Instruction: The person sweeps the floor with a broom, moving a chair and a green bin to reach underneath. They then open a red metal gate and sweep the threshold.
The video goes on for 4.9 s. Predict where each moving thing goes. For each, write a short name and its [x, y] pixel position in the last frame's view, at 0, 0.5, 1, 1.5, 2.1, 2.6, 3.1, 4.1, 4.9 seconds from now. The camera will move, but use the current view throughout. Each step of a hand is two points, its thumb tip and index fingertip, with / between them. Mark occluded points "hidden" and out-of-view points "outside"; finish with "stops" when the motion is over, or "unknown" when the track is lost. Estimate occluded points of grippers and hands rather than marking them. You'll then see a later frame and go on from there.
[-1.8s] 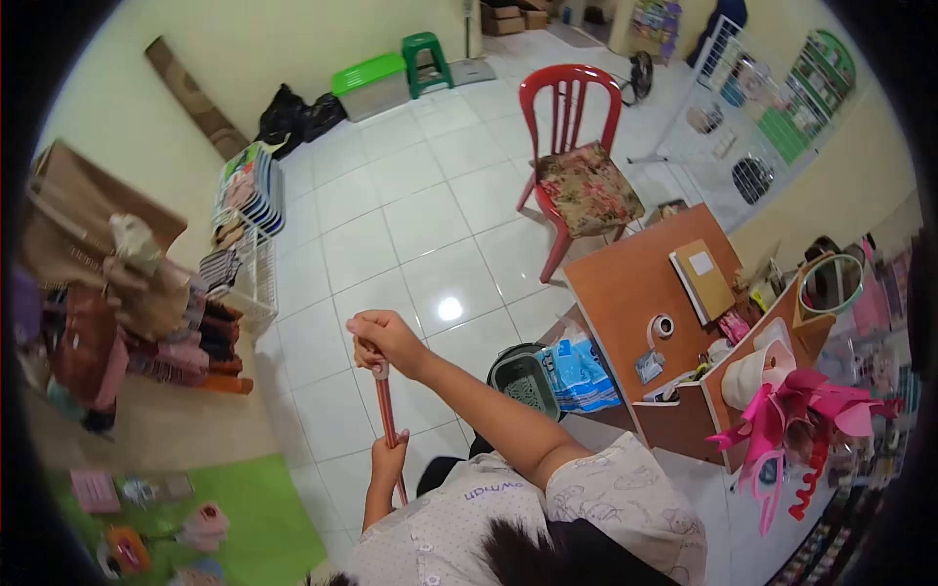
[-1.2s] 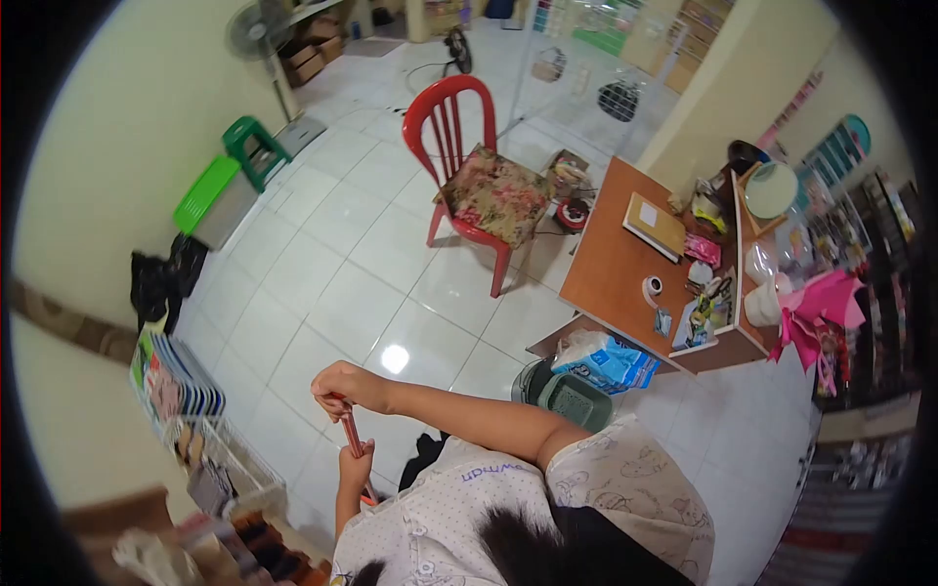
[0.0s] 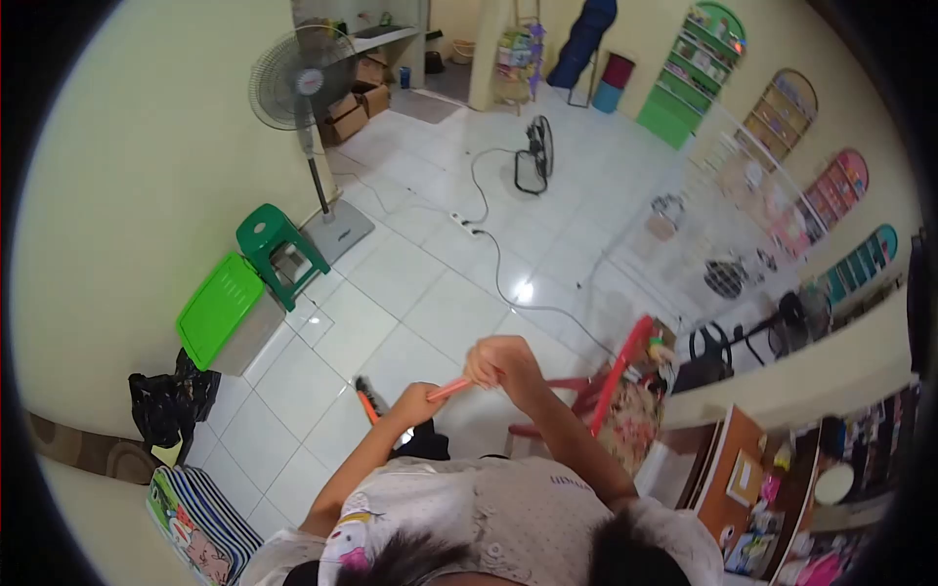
orange broom with black bristles: [428, 397] [462, 213] [437, 175] [414, 205] [397, 148] [299, 305] [229, 228] [176, 289] [211, 445]
left hand: [448, 396]/[441, 399] [489, 245]/[480, 245] [451, 200]/[446, 207] [430, 220]/[425, 225] [427, 161]/[426, 165] [324, 324]/[325, 331] [259, 227]/[261, 235] [196, 282]/[199, 288] [233, 433]/[229, 441]
right hand: [486, 349]/[497, 377] [475, 199]/[484, 206] [455, 135]/[460, 142] [462, 147]/[460, 158] [417, 99]/[425, 112] [292, 236]/[306, 239] [209, 165]/[227, 167] [147, 221]/[161, 218] [156, 384]/[168, 377]

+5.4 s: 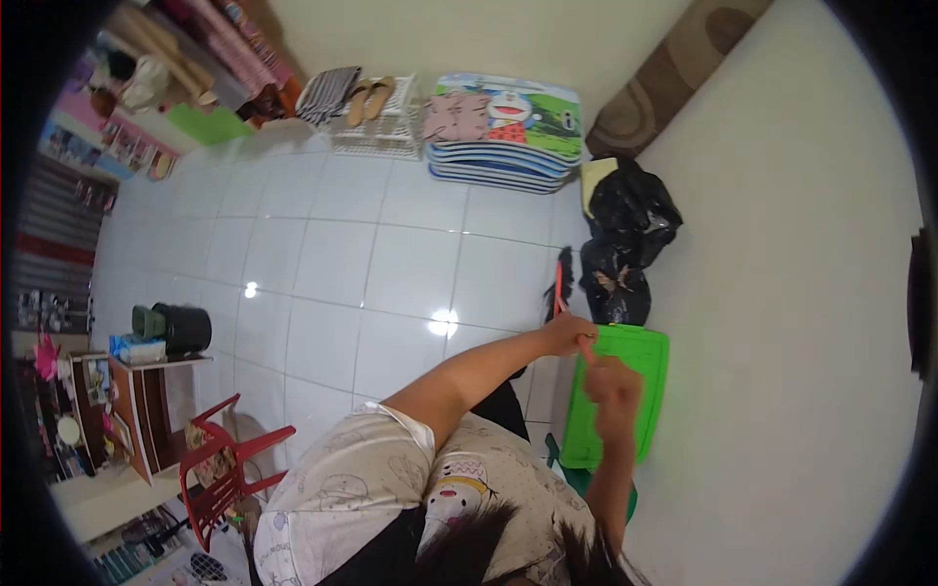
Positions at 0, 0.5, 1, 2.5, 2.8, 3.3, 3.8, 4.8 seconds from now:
orange broom with black bristles: [577, 335] [537, 292] [601, 237] [369, 119] [331, 116] [309, 135] [249, 191] [165, 202]
left hand: [587, 346]/[591, 340] [526, 309]/[529, 303] [605, 269]/[600, 263] [402, 147]/[402, 146] [360, 133]/[353, 134] [331, 139]/[335, 152] [276, 188]/[285, 192] [199, 192]/[204, 201]
right hand: [603, 369]/[599, 395] [614, 305]/[606, 331] [749, 272]/[730, 292] [386, 89]/[400, 92] [369, 91]/[374, 97] [298, 48]/[299, 64] [204, 151]/[221, 139] [130, 158]/[137, 151]

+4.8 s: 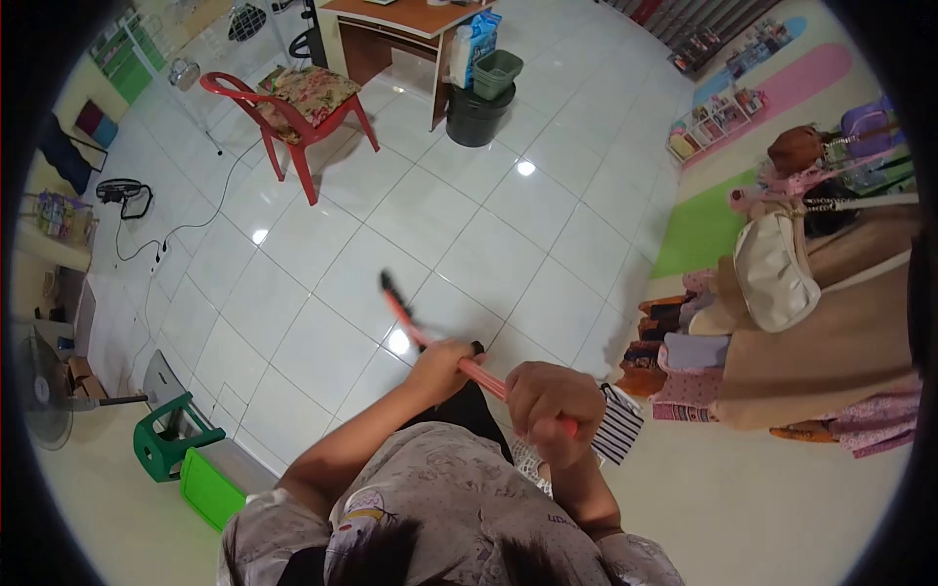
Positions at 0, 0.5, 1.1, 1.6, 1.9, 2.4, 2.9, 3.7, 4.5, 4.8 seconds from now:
orange broom with black bristles: [454, 360] [417, 326] [512, 189] [340, 254] [404, 144] [410, 71] [336, 179] [509, 104] [375, 37] [392, 67]
red plastic chair with floral cushion: [296, 105] [296, 105] [296, 105] [296, 105] [296, 105] [296, 105] [296, 105] [296, 105] [283, 92] [273, 105]
left hand: [483, 365]/[467, 365] [436, 336]/[431, 336] [535, 219]/[524, 222] [367, 270]/[360, 280] [443, 166]/[435, 172] [461, 105]/[446, 111] [362, 194]/[354, 199] [505, 121]/[510, 106] [298, 119]/[293, 119] [272, 142]/[273, 141]
right hand: [528, 420]/[539, 428] [479, 292]/[479, 314] [555, 163]/[568, 183] [385, 183]/[397, 203] [429, 79]/[436, 94] [420, 4]/[427, 24] [365, 160]/[359, 168] [546, 120]/[547, 124] [392, 44]/[392, 48] [418, 74]/[418, 77]

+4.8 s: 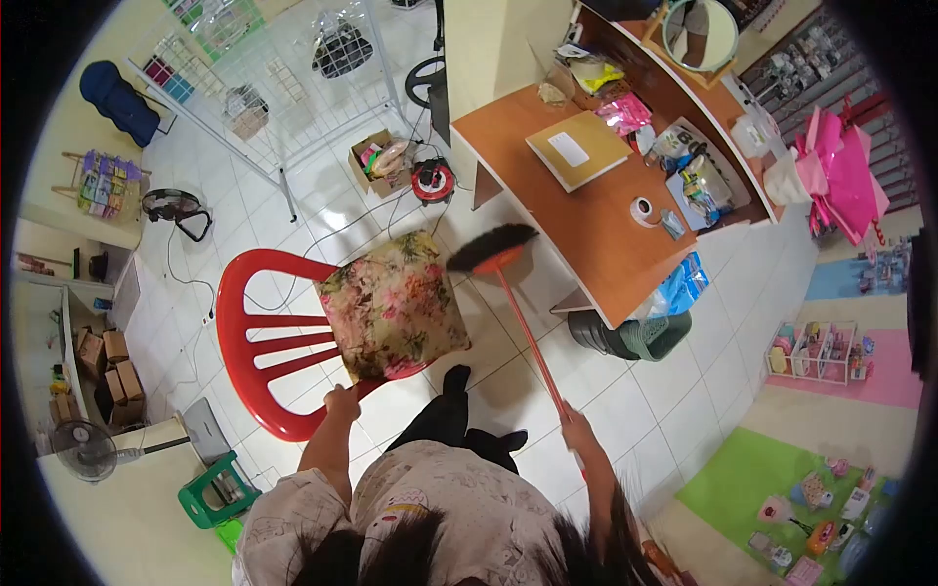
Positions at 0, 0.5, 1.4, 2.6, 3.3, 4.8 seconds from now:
orange broom with black bristles: [535, 352] [535, 373] [543, 462] [548, 327] [551, 492] [619, 539]
red plastic chair with floral cushion: [355, 322] [304, 349] [313, 369] [317, 351] [348, 343] outside
left hand: [354, 405]/[354, 388] [315, 431]/[312, 414] [450, 329]/[453, 311] [316, 427]/[301, 411] [355, 399]/[333, 388] [623, 552]/[619, 545]
right hand: [561, 414]/[561, 401] [591, 473]/[593, 451] [567, 534]/[571, 518] [538, 376]/[545, 357] [552, 564]/[556, 546] outside

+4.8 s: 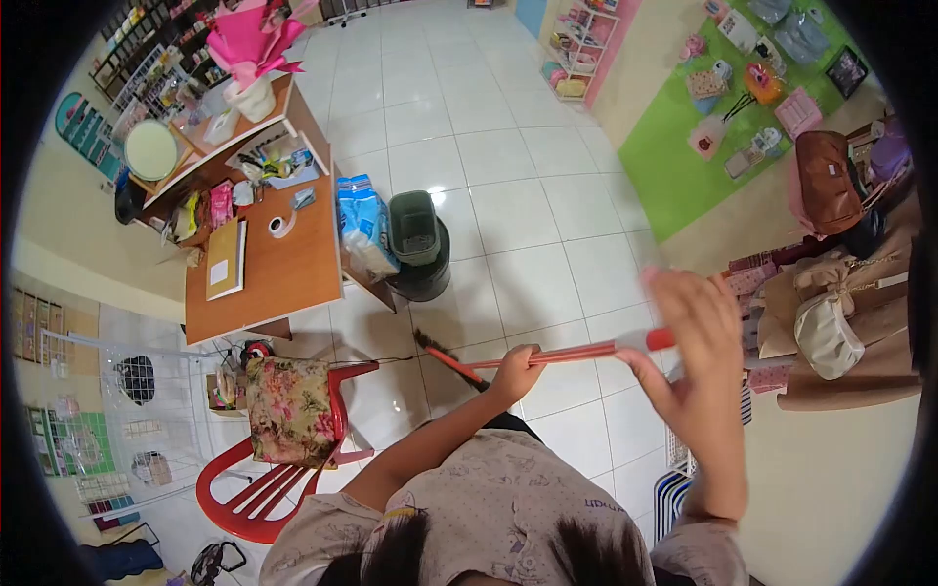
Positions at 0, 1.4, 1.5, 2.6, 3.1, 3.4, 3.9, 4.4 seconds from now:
orange broom with black bristles: [525, 359] [595, 243] [584, 266] [633, 234] [623, 204] [730, 257] [692, 200] [666, 139]
left hand: [548, 358]/[539, 360] [592, 312]/[582, 310] [569, 323]/[565, 321] [629, 279]/[618, 271] [613, 226]/[607, 226] [720, 306]/[708, 296] [676, 238]/[672, 237] [661, 172]/[653, 168]
right hand: [637, 339]/[646, 278] [642, 187]/[644, 208] [589, 209]/[597, 226] [636, 197]/[634, 215] [676, 254]/[660, 248] [810, 271]/[792, 282] [746, 194]/[736, 204] [732, 157]/[721, 163]

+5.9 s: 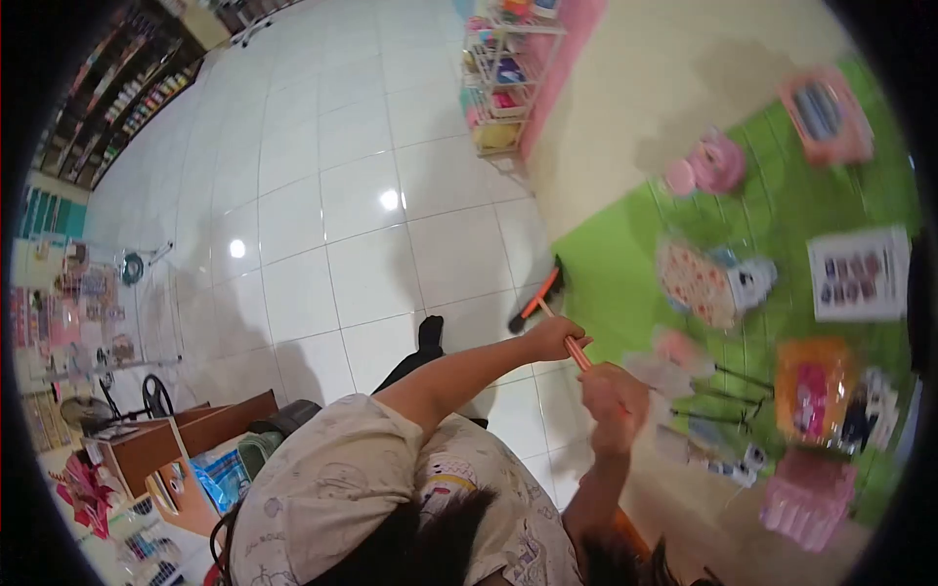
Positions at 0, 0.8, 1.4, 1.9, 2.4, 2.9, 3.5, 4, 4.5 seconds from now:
orange broom with black bristles: [563, 333] [437, 146] [436, 131] [360, 64] [314, 198] [285, 150] [243, 74] [252, 198] [215, 121]
left hand: [588, 343]/[564, 346] [497, 180]/[473, 189] [466, 165]/[458, 167] [392, 89]/[387, 87] [344, 209]/[347, 216] [323, 160]/[321, 167] [280, 80]/[282, 89] [286, 205]/[292, 216] [247, 114]/[246, 121]
right hand: [602, 382]/[593, 398] [539, 96]/[520, 135] [488, 98]/[489, 117] [409, 9]/[417, 27] [291, 96]/[311, 99] [250, 73]/[271, 65] outside [225, 130]/[238, 125] [177, 129]/[188, 117]

